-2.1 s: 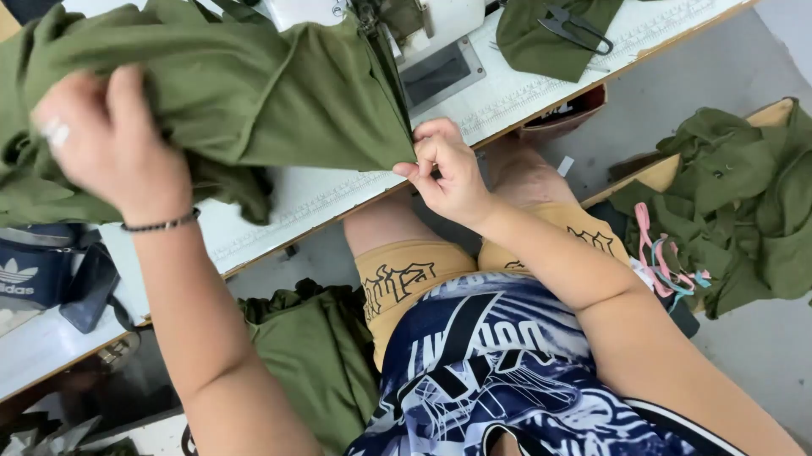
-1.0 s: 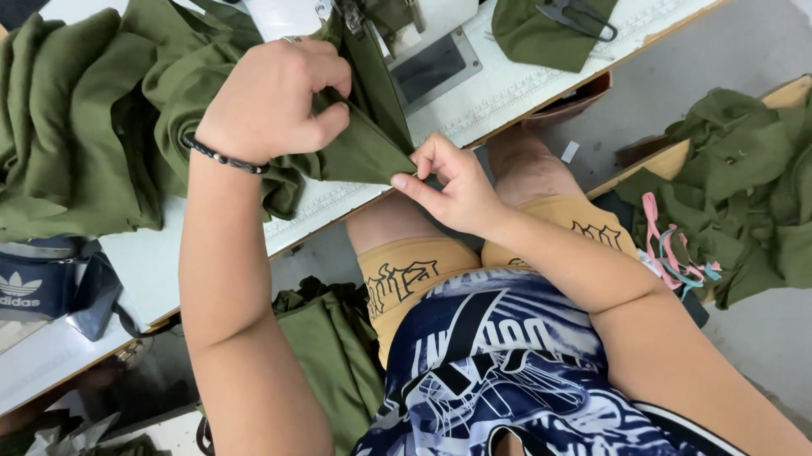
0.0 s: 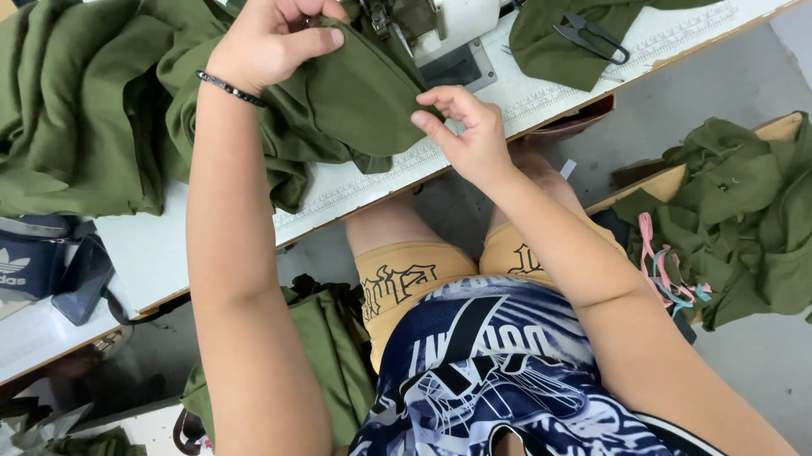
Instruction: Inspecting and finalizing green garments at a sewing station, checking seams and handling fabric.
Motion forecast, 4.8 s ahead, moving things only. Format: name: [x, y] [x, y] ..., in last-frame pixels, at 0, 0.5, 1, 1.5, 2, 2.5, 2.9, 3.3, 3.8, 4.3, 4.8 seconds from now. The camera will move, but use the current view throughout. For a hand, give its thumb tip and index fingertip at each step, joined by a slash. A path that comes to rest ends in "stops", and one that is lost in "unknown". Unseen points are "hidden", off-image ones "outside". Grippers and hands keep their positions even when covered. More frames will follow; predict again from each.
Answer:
green garment: [285, 95] [290, 99] [288, 103] [290, 103] [295, 109] [245, 86] [284, 103] [232, 78] [225, 66] [238, 117] [258, 118]
left hand: [338, 36]/[340, 23] [339, 28]/[338, 37] [336, 17]/[329, 28] [331, 14]/[325, 26] [362, 36]/[353, 51] [338, 84]/[343, 76] [300, 42]/[294, 22] [377, 138]/[359, 147] [361, 108]/[360, 99] [396, 154]/[393, 147] [408, 163]/[413, 175]
right hand: [419, 118]/[422, 102] [425, 110]/[410, 111] [412, 131]/[415, 117] [401, 124]/[422, 130] [415, 160]/[449, 158] [427, 186]/[456, 182] [413, 109]/[421, 103] [409, 118]/[428, 112] [419, 162]/[441, 151] [416, 97]/[417, 94] [406, 90]/[433, 72]

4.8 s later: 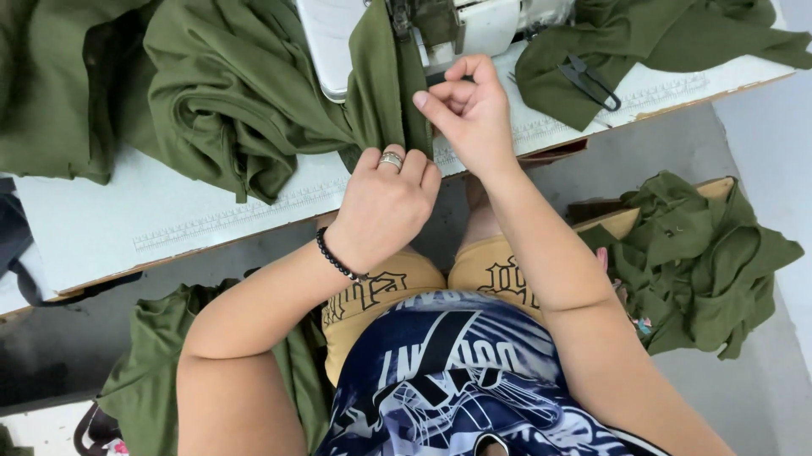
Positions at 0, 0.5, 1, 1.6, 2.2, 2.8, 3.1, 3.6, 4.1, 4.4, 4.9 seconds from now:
green garment: [260, 95] [252, 111] [248, 126] [222, 134] [219, 120] [238, 128] [211, 138] [220, 169] [303, 129] [283, 135] [241, 146]
black thread snips: [589, 84] [589, 84] [589, 84] [534, 46] [528, 90] [523, 122] stops
left hand: [413, 170]/[416, 183] [413, 138]/[417, 154] [408, 101]/[407, 105] [323, 84]/[337, 78] [354, 125]/[346, 131] [370, 176]/[360, 173] [344, 162]/[347, 120] [319, 158]/[324, 163] [219, 174]/[171, 153] [102, 147]/[92, 144] [359, 201]/[350, 153]
right hand: [420, 96]/[450, 83] [417, 69]/[440, 58] [458, 85]/[481, 78] [563, 60]/[543, 33] unknown

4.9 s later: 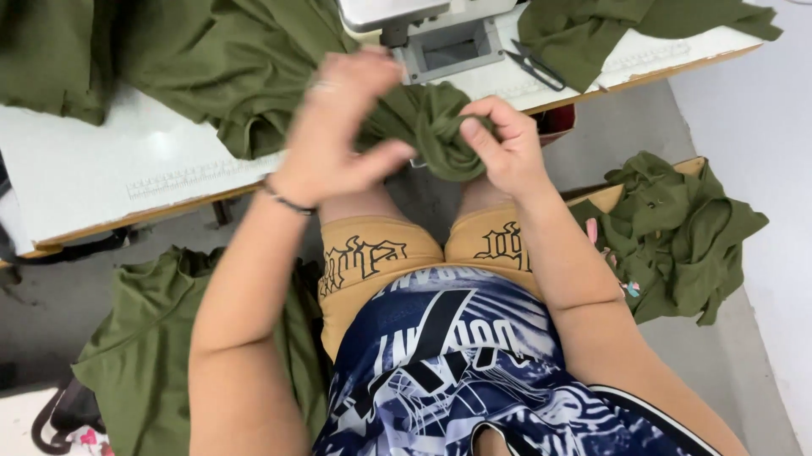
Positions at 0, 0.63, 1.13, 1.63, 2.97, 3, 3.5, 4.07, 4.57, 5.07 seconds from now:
green garment: [273, 70] [303, 93] [373, 143] [387, 145] [395, 168] [395, 168] [383, 150] [344, 115] [320, 95] [236, 69]
left hand: [392, 127]/[387, 75] [357, 148]/[364, 166] [382, 219]/[367, 240] [388, 231]/[384, 238] [433, 109]/[408, 110] [434, 110]/[408, 111] [409, 97]/[410, 97] [354, 87]/[357, 90] [207, 91]/[144, 73] [277, 53]/[234, 25]
right hand: [467, 123]/[462, 122] [456, 136]/[445, 143] [431, 154]/[431, 155] [436, 162]/[449, 174] [413, 225]/[437, 166] [412, 226]/[436, 167] [412, 216]/[411, 197] [417, 181]/[414, 176] [543, 100]/[548, 94] [372, 122]/[357, 103]

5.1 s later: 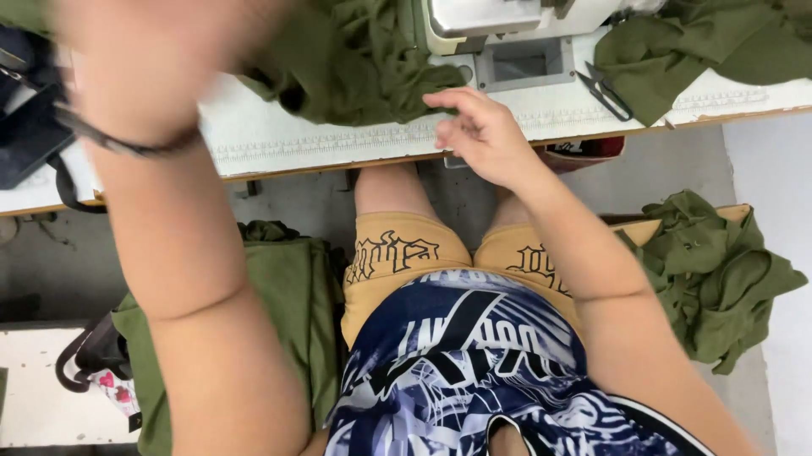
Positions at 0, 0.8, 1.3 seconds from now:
green garment: [343, 63] [396, 89] [405, 74]
left hand: [387, 55]/[349, 20] [318, 64]/[317, 65] [424, 114]/[428, 116]
right hand: [440, 125]/[427, 102] [537, 63]/[546, 54] [457, 139]/[461, 134]

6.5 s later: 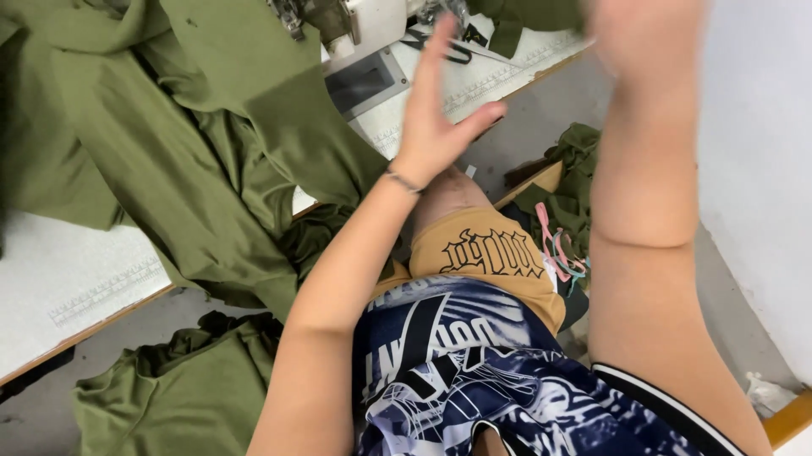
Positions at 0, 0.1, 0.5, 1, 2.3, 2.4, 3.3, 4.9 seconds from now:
green garment: [216, 139] [216, 139] [216, 139] [216, 139] [216, 139] [216, 139] [271, 208] [268, 287]
small green fabric piece: hidden [440, 66] [294, 141] [320, 132] [387, 290] [356, 277] [376, 242] [383, 227]
left hand: [505, 103]/[447, 20] [437, 110]/[429, 48] [276, 119]/[293, 111] [277, 113]/[227, 137] [369, 277]/[373, 273] [334, 256]/[337, 270] [363, 219]/[356, 221] [377, 183]/[369, 188]

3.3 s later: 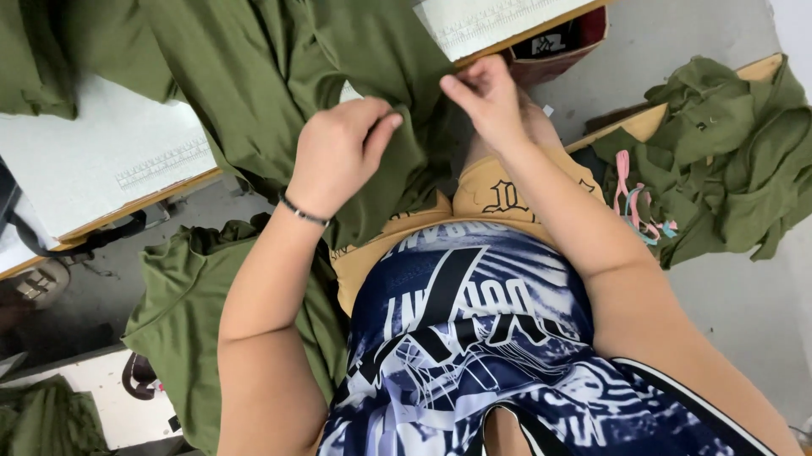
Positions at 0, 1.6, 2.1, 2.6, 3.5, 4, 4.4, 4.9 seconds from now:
green garment: [285, 76] [278, 167] [286, 159] [280, 172] [278, 167] [277, 167] [233, 123] [233, 123]
small green fabric piece: [409, 152] [421, 138] [426, 122] [418, 137] [417, 135] [415, 132] [411, 127] [393, 67]
left hand: [394, 116]/[387, 120] [423, 87]/[412, 92] [445, 154]/[424, 151] [409, 140]/[394, 100] [406, 92]/[397, 91] [407, 85]/[404, 87] [404, 72]/[395, 79] [343, 15]/[350, 32]
right hand: [443, 81]/[467, 72] [440, 147]/[457, 101] [454, 142]/[454, 99] [444, 147]/[452, 106] [443, 146]/[446, 100] [438, 134]/[447, 97] [460, 94]/[457, 88] [396, 15]/[392, 4]

